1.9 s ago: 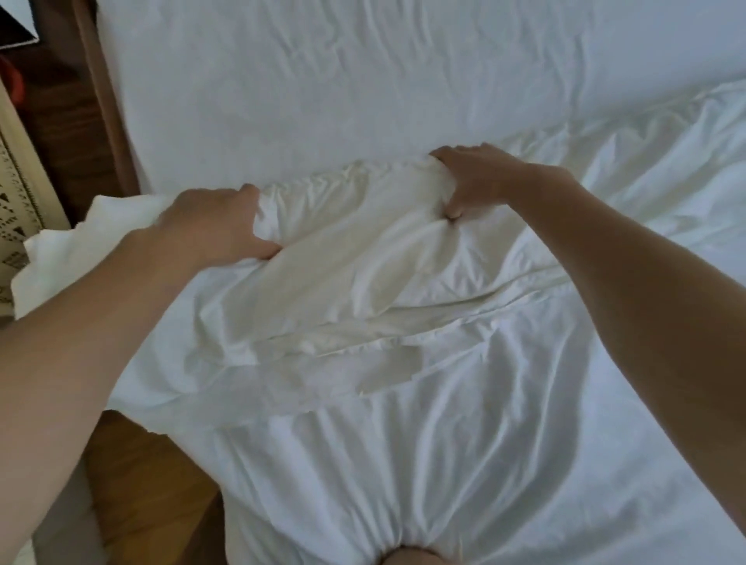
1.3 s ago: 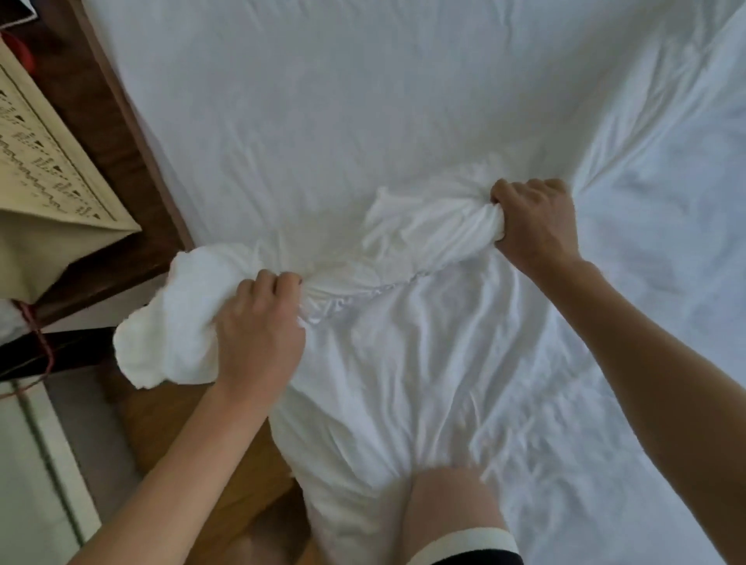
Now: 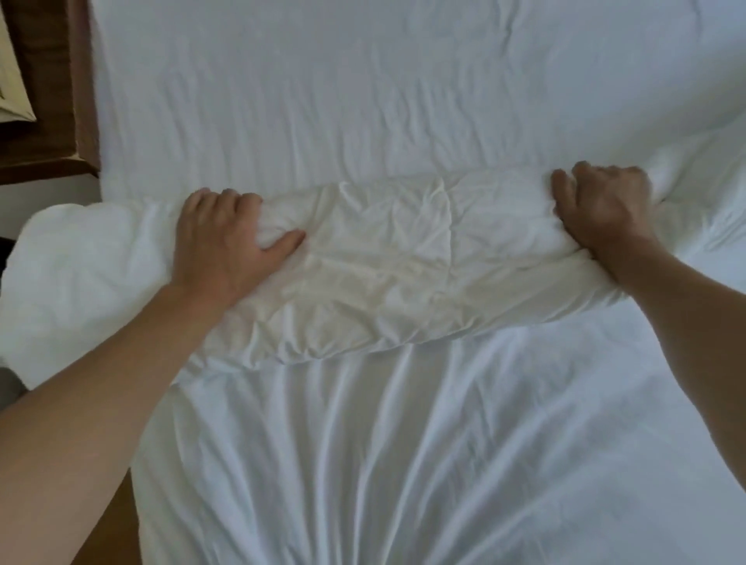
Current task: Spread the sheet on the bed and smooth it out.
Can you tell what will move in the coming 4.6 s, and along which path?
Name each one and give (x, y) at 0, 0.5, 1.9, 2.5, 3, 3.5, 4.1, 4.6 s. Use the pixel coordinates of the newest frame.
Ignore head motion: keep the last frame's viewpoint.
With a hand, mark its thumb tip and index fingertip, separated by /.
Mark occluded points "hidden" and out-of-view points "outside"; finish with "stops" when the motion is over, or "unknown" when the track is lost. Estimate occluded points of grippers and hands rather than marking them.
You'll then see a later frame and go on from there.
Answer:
white duvet with sheet cover: (420, 268) (478, 331) (574, 369) (574, 369) (574, 369) (574, 369) (413, 355) (419, 373)
left hand: (297, 226)/(247, 214) (303, 457)/(285, 459) unknown
right hand: (564, 171)/(580, 195) (713, 358)/(700, 392) unknown

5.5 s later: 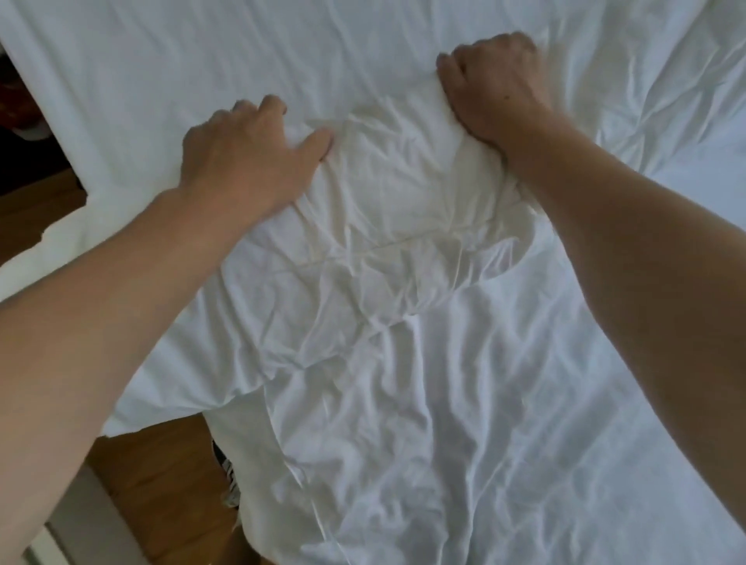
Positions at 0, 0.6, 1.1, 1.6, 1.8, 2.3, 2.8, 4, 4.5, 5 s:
white duvet with sheet cover: (420, 221) (448, 256) (470, 287) (483, 296) (473, 294) (480, 303) (476, 337) (546, 385) (544, 410) (567, 439)
left hand: (327, 123)/(275, 98) (405, 304)/(339, 305) (451, 524)/(423, 538) (469, 537)/(431, 541) (475, 541)/(429, 535) (467, 395)/(419, 353) (493, 485)/(426, 497) outside outside outside
right hand: (450, 44)/(463, 72) (588, 177)/(572, 227) (652, 391)/(628, 413) (718, 386)/(697, 376) (606, 300)/(610, 252) (625, 336)/(627, 350) (698, 420)/(677, 430) outside (690, 501)/(690, 477) outside

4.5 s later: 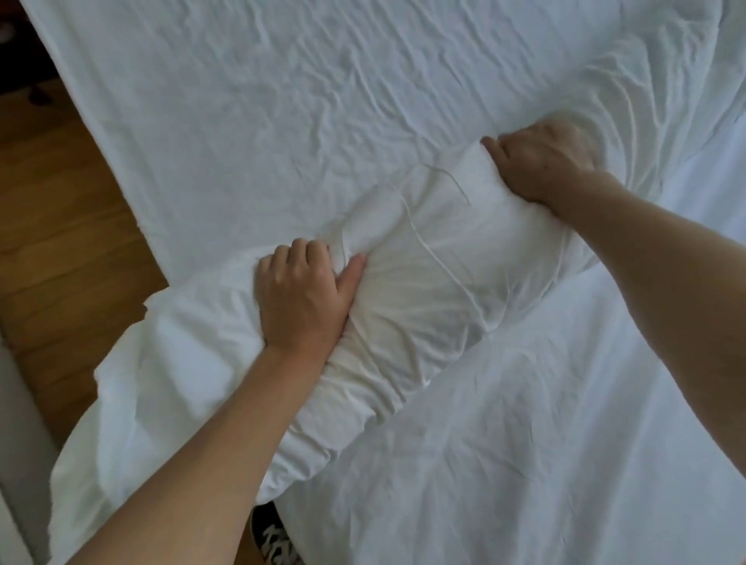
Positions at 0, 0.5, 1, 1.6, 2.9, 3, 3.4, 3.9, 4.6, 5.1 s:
white duvet with sheet cover: (455, 256) (475, 266) (463, 263) (464, 280) (491, 359) (489, 351) (591, 251) stops
left hand: (355, 252)/(318, 275) (416, 356)/(374, 376) (495, 495)/(451, 513) outside outside outside outside outside outside outside
right hand: (486, 132)/(508, 155) (598, 235)/(602, 257) (687, 353)/(668, 355) (723, 462)/(688, 445) outside outside outside outside outside outside

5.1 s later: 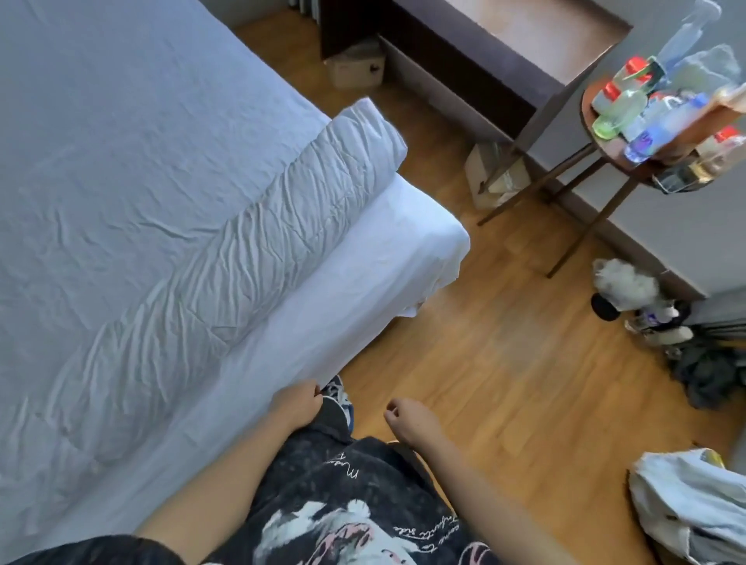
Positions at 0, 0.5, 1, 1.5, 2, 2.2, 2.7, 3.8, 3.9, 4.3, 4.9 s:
white duvet with sheet cover: (186, 320) (186, 320) (186, 320) (294, 273) (307, 259) (305, 269) (305, 263) (328, 275) (332, 269) (331, 267) (314, 280)
left hand: (317, 394)/(317, 397) (332, 246)/(329, 250) (363, 201)/(346, 193) (358, 184)/(331, 164) (352, 158)/(316, 138) (346, 164)/(310, 143) (325, 143)/(304, 139) (314, 171)/(310, 190) (320, 175)/(316, 192) (347, 190)/(345, 208) (362, 215)/(360, 229)
right hand: (387, 408)/(391, 415) (394, 235)/(390, 237) (360, 161)/(342, 142) (368, 185)/(363, 167) (362, 166)/(384, 170) (354, 165)/(377, 177) (344, 166)/(346, 161) (331, 143)/(347, 149) (345, 147)/(359, 154) (387, 172)/(399, 186) (350, 194)/(357, 199)

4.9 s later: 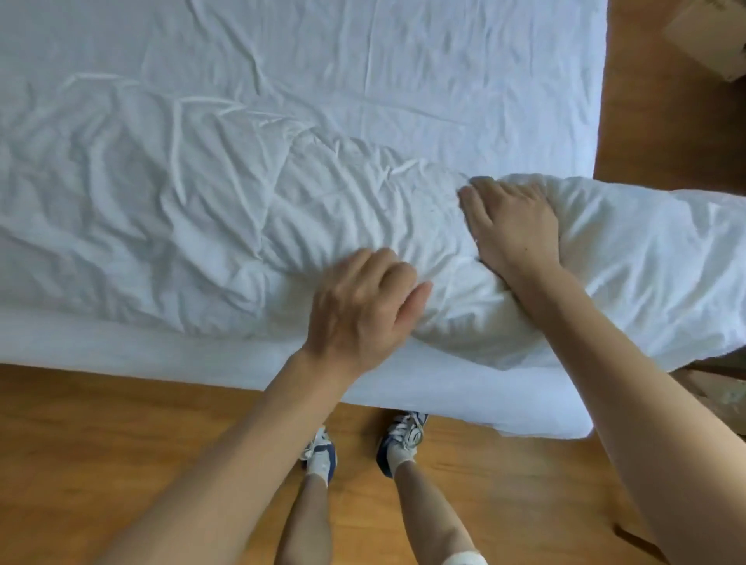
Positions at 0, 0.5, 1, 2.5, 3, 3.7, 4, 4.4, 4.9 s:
white duvet with sheet cover: (350, 239) (365, 280) (355, 273) outside outside outside outside outside outside
left hand: (419, 263)/(393, 282) (273, 224)/(250, 198) (271, 202)/(251, 170) outside outside outside outside outside outside
right hand: (467, 191)/(473, 211) (467, 234)/(472, 216) (406, 243)/(422, 208) outside outside outside outside outside outside

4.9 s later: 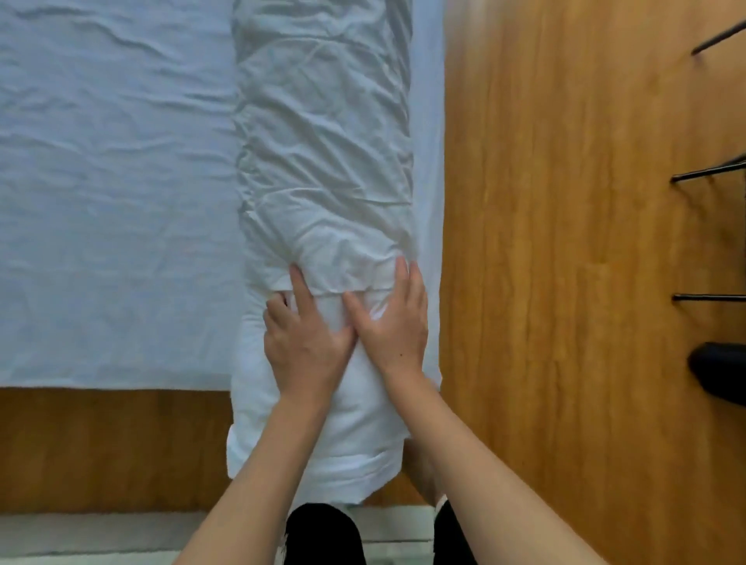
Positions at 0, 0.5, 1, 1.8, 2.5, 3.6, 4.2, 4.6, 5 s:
white duvet with sheet cover: (326, 198) (285, 200) (296, 208) (292, 221) (329, 220) (323, 236) (324, 233) (325, 233) (328, 243)
left hand: (353, 302)/(293, 273) (368, 299)/(350, 254) (396, 292)/(419, 270) (395, 285)/(419, 270) (398, 289)/(412, 275) (332, 265)/(357, 278) (313, 315)/(315, 311) (317, 309)/(335, 294) (322, 309)/(337, 286)
right hand: (347, 290)/(397, 256) (385, 303)/(401, 317) (459, 329)/(455, 333) (442, 333)/(439, 337) (447, 370)/(450, 411) (326, 446)/(326, 469) (398, 301)/(398, 295) (394, 412)/(403, 429) (410, 409)/(413, 396)

